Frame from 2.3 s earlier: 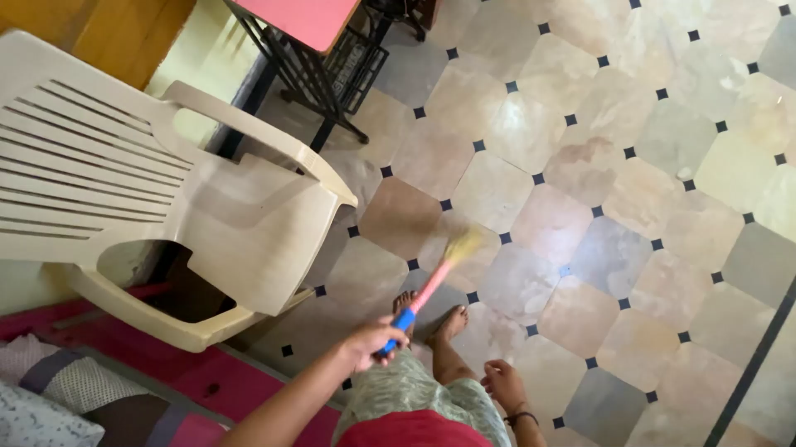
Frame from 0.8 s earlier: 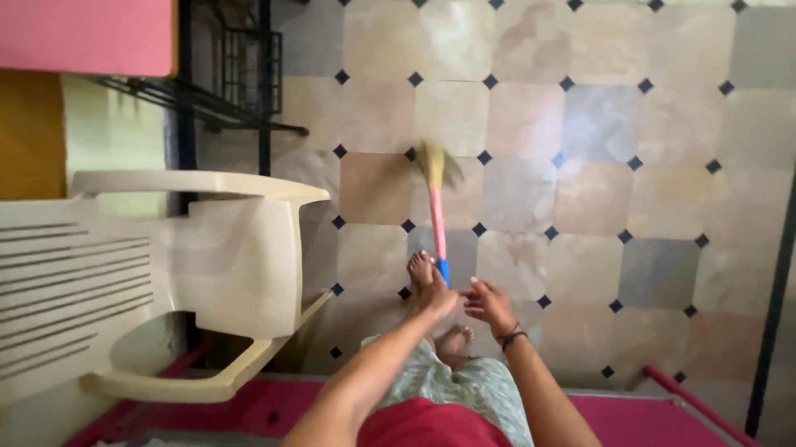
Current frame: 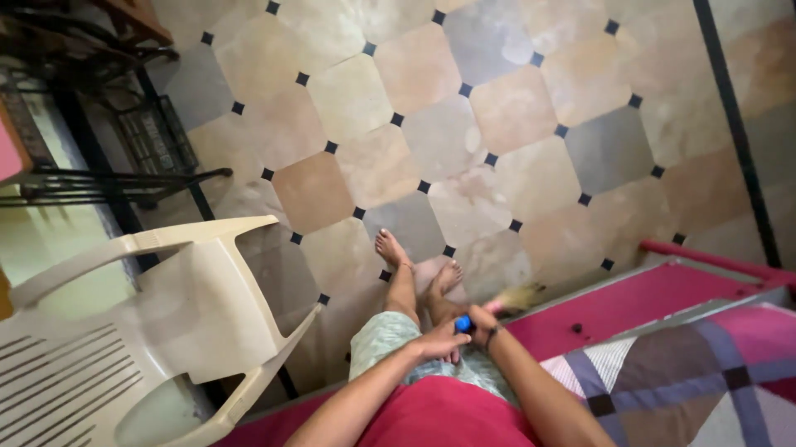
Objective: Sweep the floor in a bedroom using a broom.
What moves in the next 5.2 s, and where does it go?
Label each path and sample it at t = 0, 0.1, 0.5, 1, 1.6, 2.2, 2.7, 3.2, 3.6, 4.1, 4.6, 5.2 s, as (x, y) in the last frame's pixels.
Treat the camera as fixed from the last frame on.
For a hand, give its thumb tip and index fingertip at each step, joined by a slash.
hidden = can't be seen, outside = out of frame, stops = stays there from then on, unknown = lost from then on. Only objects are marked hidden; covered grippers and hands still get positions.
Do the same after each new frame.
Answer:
grass broom with pink and blue handle: (495, 307) (469, 284) (479, 169) (582, 286) (625, 123) (655, 130) (778, 140) (740, 143) outside outside outside outside
left hand: (470, 333)/(467, 330) (470, 337)/(464, 322) (495, 333)/(493, 319) (555, 323)/(552, 309) (674, 235)/(681, 245) outside outside outside outside outside outside outside
right hand: (454, 311)/(444, 319) (447, 300)/(440, 301) (495, 288)/(503, 272) (545, 270)/(546, 272) (611, 229)/(619, 231) (637, 179)/(630, 175) (701, 212)/(707, 224) (723, 176)/(708, 192) outside outside outside outside

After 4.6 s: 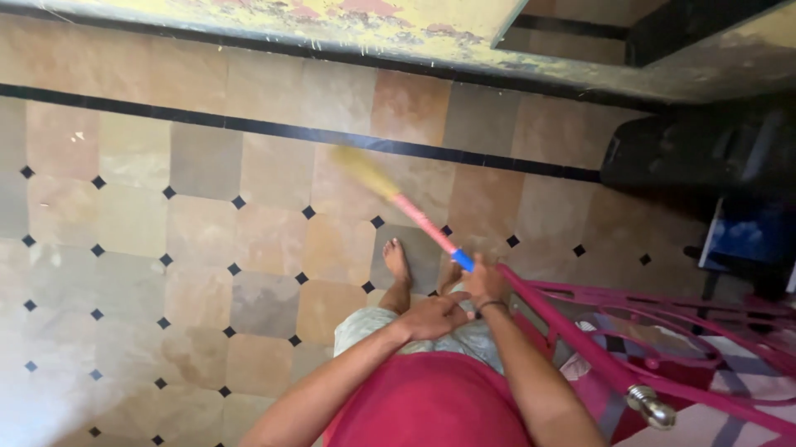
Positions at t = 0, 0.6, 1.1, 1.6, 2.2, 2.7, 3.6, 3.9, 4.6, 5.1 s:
grass broom with pink and blue handle: (402, 202) (550, 183) (487, 152) (565, 161) (480, 173) (529, 160) (412, 169) (306, 186) (323, 169) (237, 99)
left hand: (470, 318)/(469, 295) (539, 277)/(518, 249) (624, 229)/(612, 208) (632, 238)/(616, 216) (567, 239)/(550, 219) (529, 248)/(516, 228) (398, 239)/(388, 222) (386, 244)/(378, 231) (364, 198)/(354, 191) (313, 89)/(297, 81)
right hand: (465, 272)/(476, 261) (546, 209)/(554, 225) (569, 208)/(570, 199) (565, 187)/(577, 197) (596, 206)/(599, 201) (548, 203)/(562, 204) (429, 187)/(445, 199) (355, 186)/(372, 190) (347, 180)/(352, 170) (356, 108)/(361, 109)

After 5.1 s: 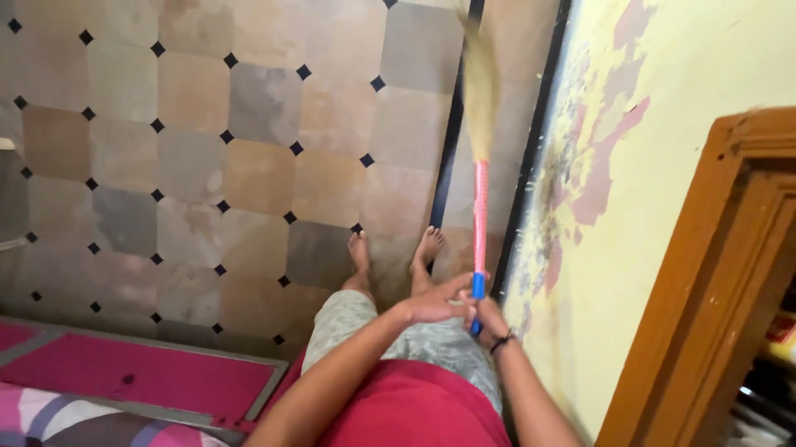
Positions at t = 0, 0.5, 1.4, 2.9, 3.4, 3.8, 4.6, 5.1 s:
grass broom with pink and blue handle: (481, 168) (493, 154) (402, 145) (343, 218) (351, 230) (237, 202) (217, 272) (155, 232)
left hand: (474, 312)/(486, 276) (467, 292)/(462, 264) (380, 328)/(371, 322) (348, 317)/(342, 303) (274, 332)/(272, 311) (213, 347)/(212, 338) (237, 355)/(253, 332) (166, 316)/(208, 300)
right hand: (464, 292)/(464, 296) (491, 204)/(488, 221) (438, 241)/(449, 246) (358, 260)/(370, 264) (332, 294)/(338, 296) (264, 230)/(266, 248) (247, 269)/(250, 272) (229, 268)/(221, 257)

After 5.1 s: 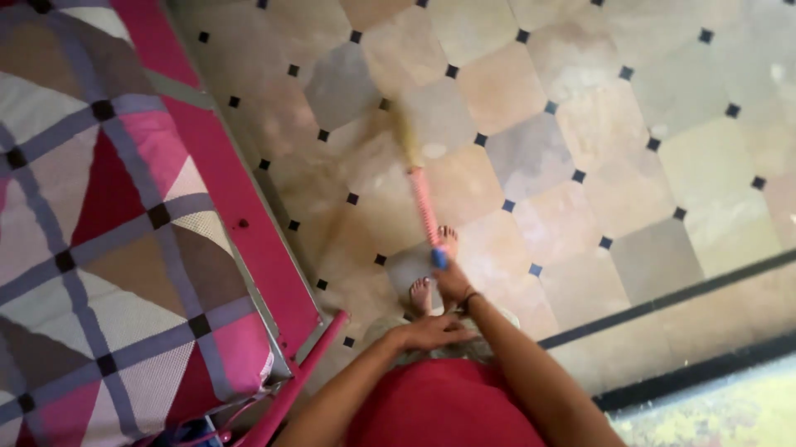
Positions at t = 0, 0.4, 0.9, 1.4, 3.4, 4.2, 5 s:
grass broom with pink and blue handle: (418, 178) (386, 235) (370, 120) (393, 143) outside outside outside
left hand: (471, 340)/(463, 327) (501, 346)/(505, 321) (496, 336)/(518, 312) (369, 227)/(392, 234) (346, 31)/(361, 49) outside outside
right hand: (436, 267)/(435, 249) (416, 250)/(425, 247) (400, 216)/(408, 220) (403, 188)/(403, 195) (353, 51)/(350, 61) (244, 17)/(240, 23) (255, 23)/(251, 21)

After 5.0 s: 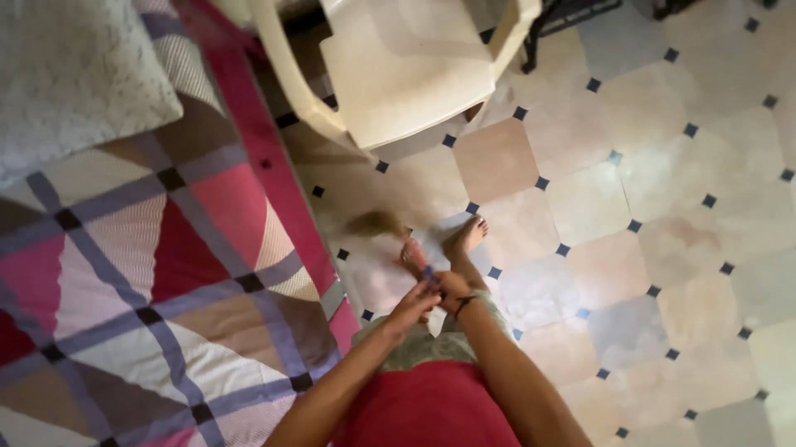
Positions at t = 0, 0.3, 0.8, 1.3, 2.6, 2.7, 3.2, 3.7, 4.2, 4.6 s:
grass broom with pink and blue handle: (407, 245) (547, 188) (498, 206) (628, 154) (582, 171) (590, 185) (663, 218) (722, 283) (779, 217) (753, 325)
left hand: (438, 295)/(439, 283) (492, 305)/(491, 284) (668, 391)/(657, 353) (609, 206)/(603, 193) (536, 191)/(533, 191) (541, 178)/(541, 178) (612, 224)/(619, 213) (698, 229)/(698, 232) (708, 231)/(715, 219) (726, 264)/(721, 267)
right hand: (435, 274)/(431, 272) (498, 248)/(496, 251) (509, 223)/(510, 225) (562, 227)/(557, 238) (578, 243)/(569, 241) (553, 281)/(544, 279) (565, 298)/(565, 304) (610, 322)/(604, 326) (592, 329)/(581, 331) (596, 320)/(583, 320)

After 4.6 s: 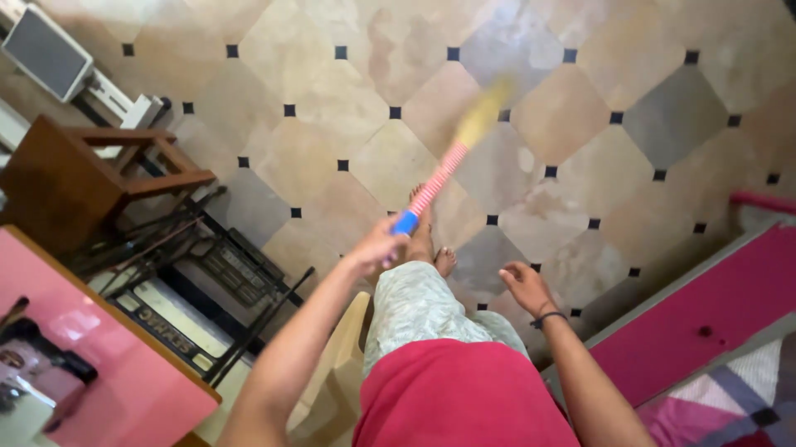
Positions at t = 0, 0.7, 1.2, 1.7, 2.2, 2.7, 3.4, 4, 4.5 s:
grass broom with pink and blue handle: (454, 156) (434, 85) (589, 350) (576, 192) (665, 342) (620, 239) (730, 245) outside outside
left hand: (408, 238)/(409, 213) (431, 192)/(417, 168) (547, 355)/(547, 352) (560, 274)/(546, 243) (620, 350)/(611, 346) (614, 288)/(600, 282) outside/(778, 261) (723, 170)/(702, 157) outside
right hand: (503, 272)/(506, 268) (508, 313)/(510, 309) (565, 342)/(545, 345) (566, 381)/(557, 377) (632, 345)/(618, 341) (600, 273)/(600, 261) (691, 244)/(696, 238) (791, 234)/outside outside

